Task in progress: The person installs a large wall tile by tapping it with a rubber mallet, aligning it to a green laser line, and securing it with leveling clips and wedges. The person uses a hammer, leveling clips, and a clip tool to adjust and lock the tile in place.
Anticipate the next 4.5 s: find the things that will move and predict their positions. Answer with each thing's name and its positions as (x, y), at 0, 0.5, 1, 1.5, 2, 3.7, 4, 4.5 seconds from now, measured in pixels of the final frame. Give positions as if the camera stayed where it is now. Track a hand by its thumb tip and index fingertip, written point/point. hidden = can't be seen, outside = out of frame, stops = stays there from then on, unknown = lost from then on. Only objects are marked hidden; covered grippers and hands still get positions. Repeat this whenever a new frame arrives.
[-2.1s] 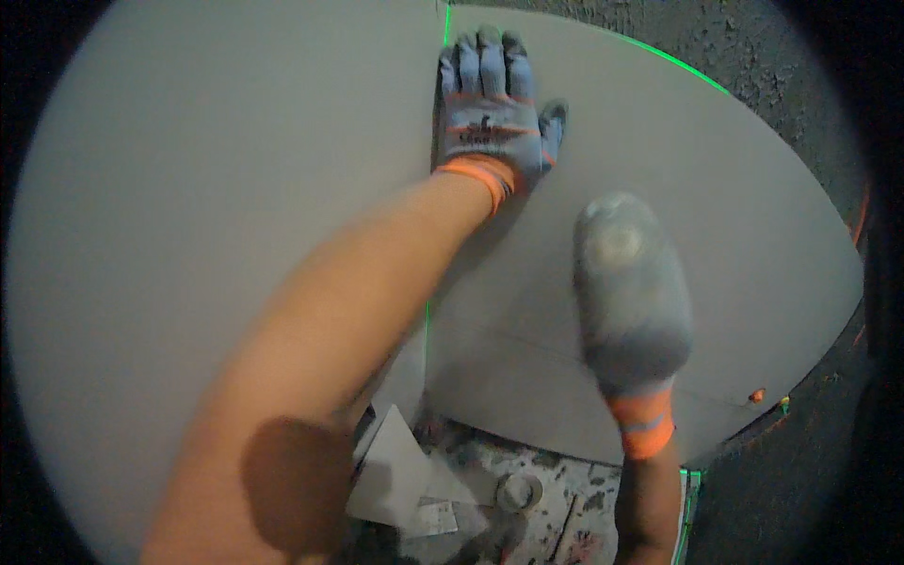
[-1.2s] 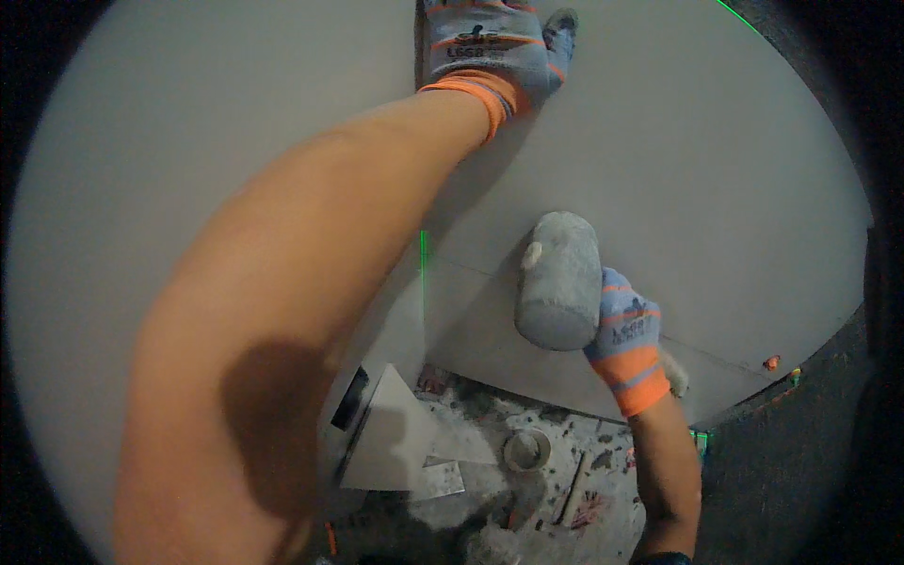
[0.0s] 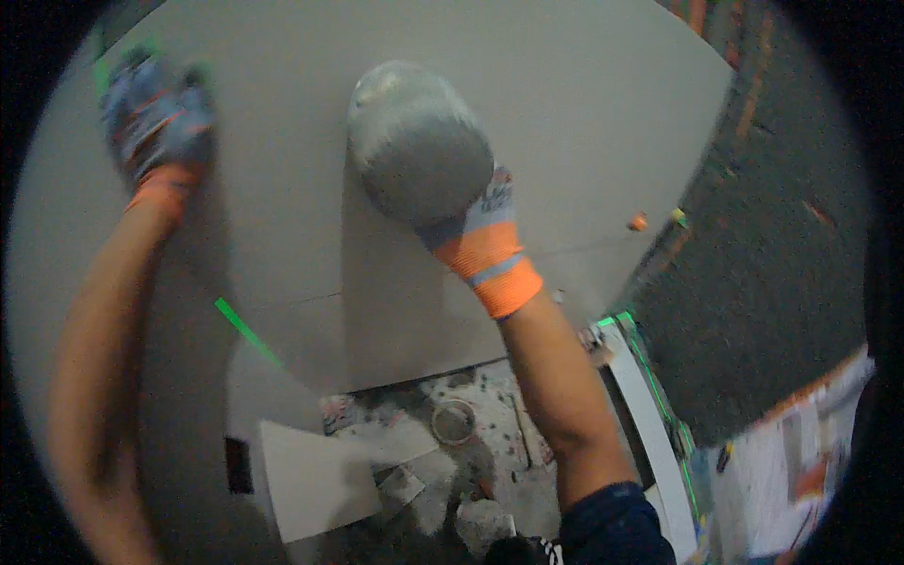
gray rubber mallet: (418, 144) (431, 175) (533, 260) (524, 242) (526, 198) (581, 148) (563, 155) (553, 192)
left hand: (177, 75)/(163, 64) (307, 76)/(300, 55) (475, 71)/(442, 56) (475, 46)/(442, 24) (427, 21)/outside (511, 23)/outside (512, 30)/outside (443, 80)/(484, 29)
right hand: (417, 202)/(427, 154) (437, 213)/(466, 184) (482, 281)/(484, 245) (462, 272)/(471, 236) (485, 234)/(492, 204) (551, 179)/(547, 163) (537, 179)/(532, 178) (535, 200)/(544, 191)

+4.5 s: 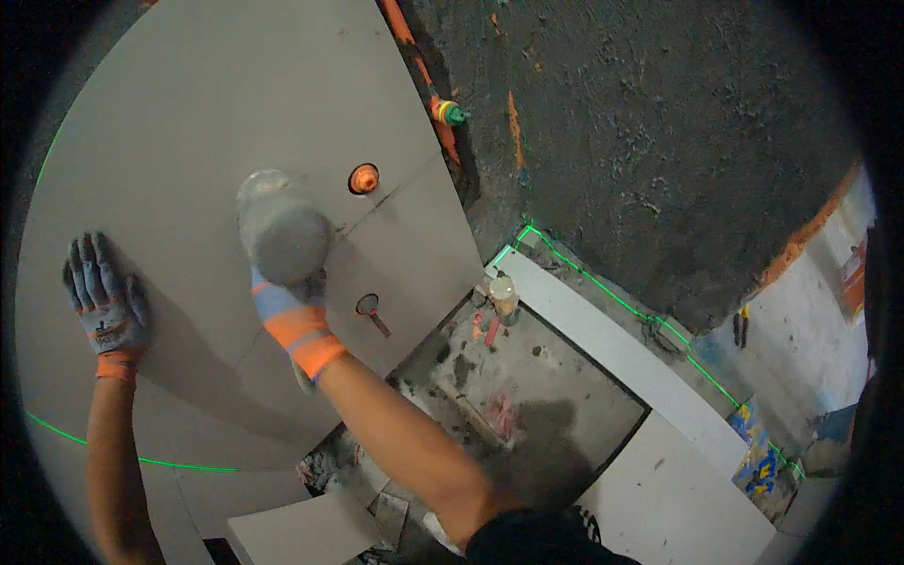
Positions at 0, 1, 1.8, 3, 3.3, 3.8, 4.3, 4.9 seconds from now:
gray rubber mallet: (284, 229) (308, 282) (318, 255) (208, 422) (165, 388) (67, 319) (182, 168) (171, 206)
left hand: (123, 272)/(96, 229) (148, 258)/(119, 212) (150, 348)/(119, 316) (134, 382)/(127, 356) (112, 378)/(79, 353) (108, 381)/(68, 367) (108, 405)/(73, 399) (118, 225)/(71, 219)
right hand: (268, 258)/(275, 237) (296, 322)/(290, 290) (313, 310)/(306, 282) (228, 405)/(208, 396) (188, 418)/(162, 391) (93, 345)/(74, 318) (163, 234)/(147, 196) (189, 248)/(198, 217)

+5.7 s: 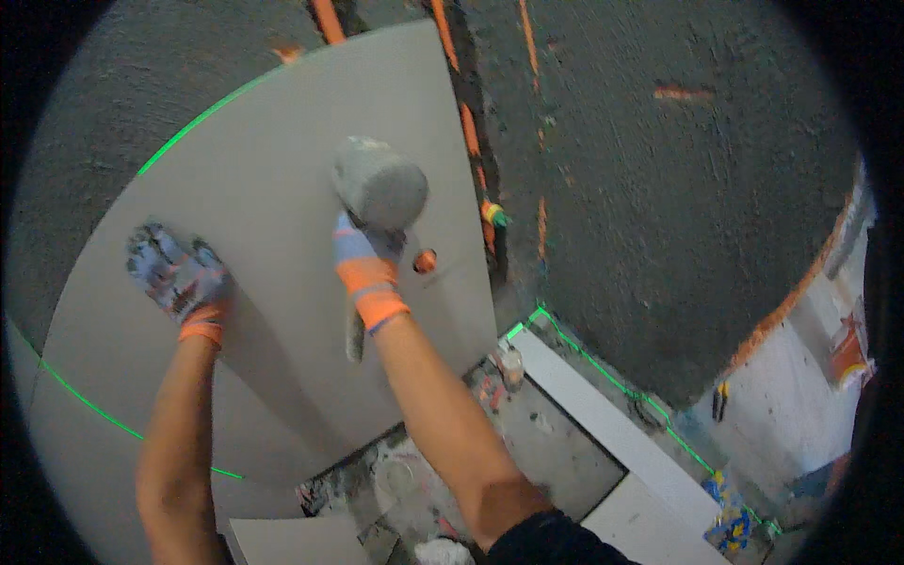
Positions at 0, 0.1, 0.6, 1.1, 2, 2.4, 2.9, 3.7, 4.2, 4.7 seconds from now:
gray rubber mallet: (379, 185) (370, 185) (370, 249) (378, 255) (331, 351) (342, 335) (343, 329) (504, 517) (544, 517) (492, 412)
left hand: (188, 244)/(152, 224) (191, 232)/(154, 216) (265, 234)/(229, 200) (260, 231)/(229, 200) (262, 231)/(232, 199) (264, 230)/(232, 196) (260, 227)/(230, 194) (322, 265)/(310, 230) (324, 404)/(320, 376) (142, 361)/(102, 346)
right hand: (342, 216)/(344, 217) (339, 211)/(338, 211) (331, 277)/(331, 266) (367, 291)/(368, 271) (323, 364)/(315, 342) (321, 352)/(330, 331) (318, 348)/(332, 325) (470, 540)/(463, 520) (519, 536)/(528, 530) (471, 459)/(477, 438)

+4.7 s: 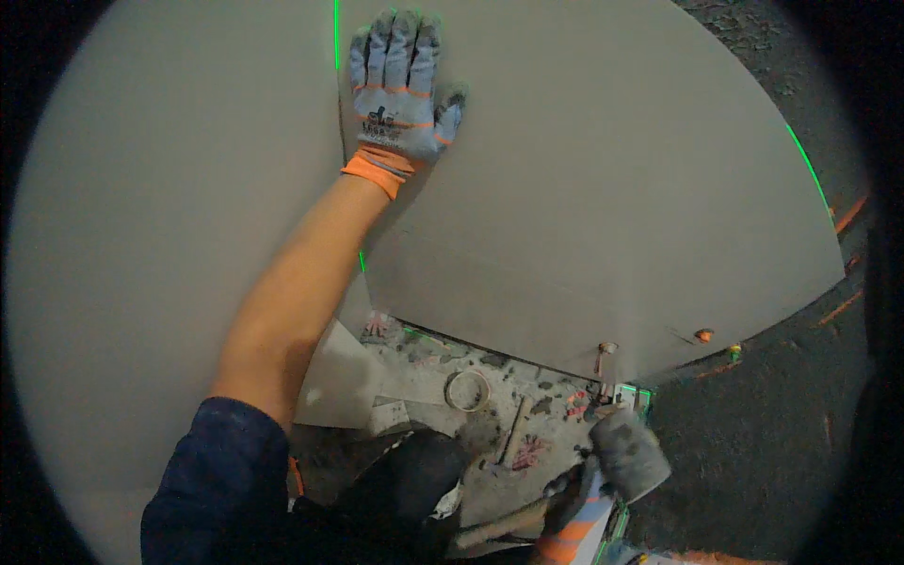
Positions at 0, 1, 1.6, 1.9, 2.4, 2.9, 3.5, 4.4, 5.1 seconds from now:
gray rubber mallet: (629, 455) (514, 299) (557, 283) (585, 271) (622, 289) (608, 303) (613, 310) (731, 297) (748, 303)
left hand: (455, 96)/(435, 24) (352, 87)/(339, 37) (647, 153)/(700, 117) (648, 153)/(701, 116) (642, 156)/(695, 118) (644, 164)/(702, 129) (612, 163)/(673, 123) (606, 179)/(662, 131) (633, 185)/(674, 153)
right hand: (585, 467)/(593, 454) (495, 269)/(495, 257) (535, 287)/(543, 269) (571, 277)/(571, 261) (600, 301)/(606, 285) (592, 322)/(597, 297) (595, 314)/(598, 294) (701, 281)/(700, 279) (724, 299)/(721, 291)

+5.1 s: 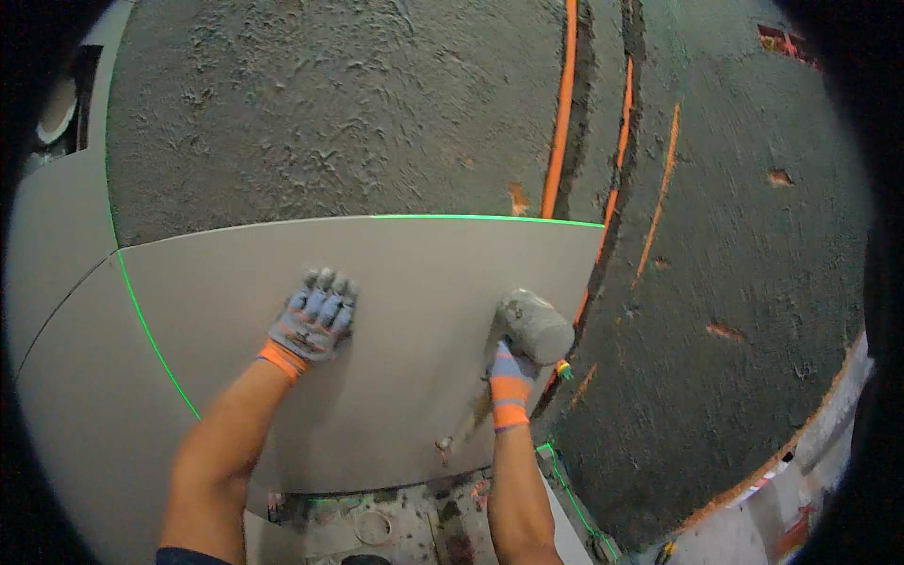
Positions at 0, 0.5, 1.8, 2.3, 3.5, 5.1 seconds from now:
gray rubber mallet: (535, 326) (472, 327) (285, 380) (289, 439) (496, 546) (498, 547)
left hand: (342, 320)/(353, 285) (362, 330)/(373, 299) (234, 344)/(206, 305) (237, 346)/(212, 309) (196, 334)/(180, 308) (289, 327)/(274, 291)
right hand: (501, 341)/(508, 335) (448, 356)/(456, 337) (329, 404)/(319, 381) (340, 446)/(330, 420) (485, 562)/(492, 564) (412, 424)/(430, 412)

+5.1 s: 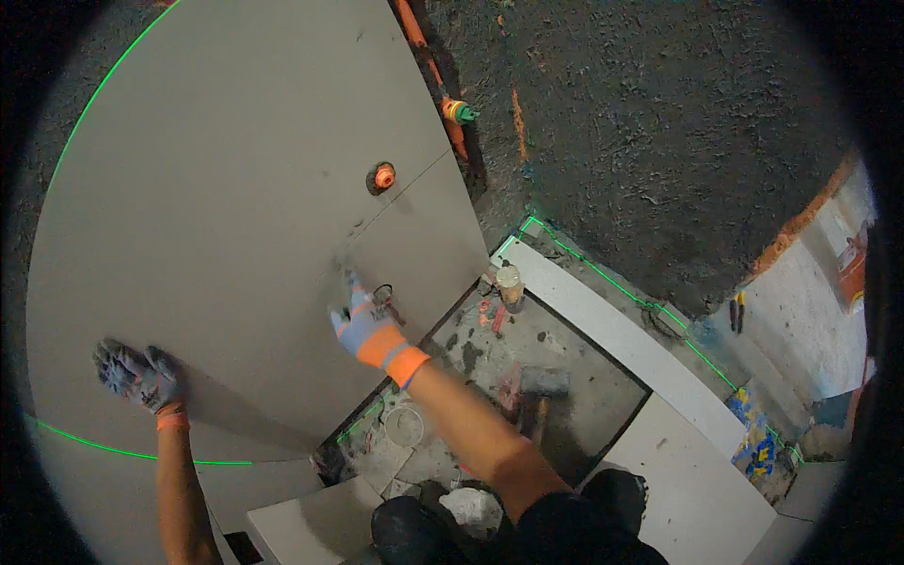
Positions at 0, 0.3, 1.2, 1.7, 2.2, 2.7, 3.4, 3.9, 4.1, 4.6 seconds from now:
right hand: (332, 319)/(348, 286) (424, 397)/(422, 376) (392, 186)/(414, 162) (386, 218)/(397, 176) (391, 230)/(389, 193) (417, 224)/(406, 205) (579, 360)/(575, 341) (735, 255)/(748, 218) (651, 289)/(670, 262) (700, 201)/(743, 188)

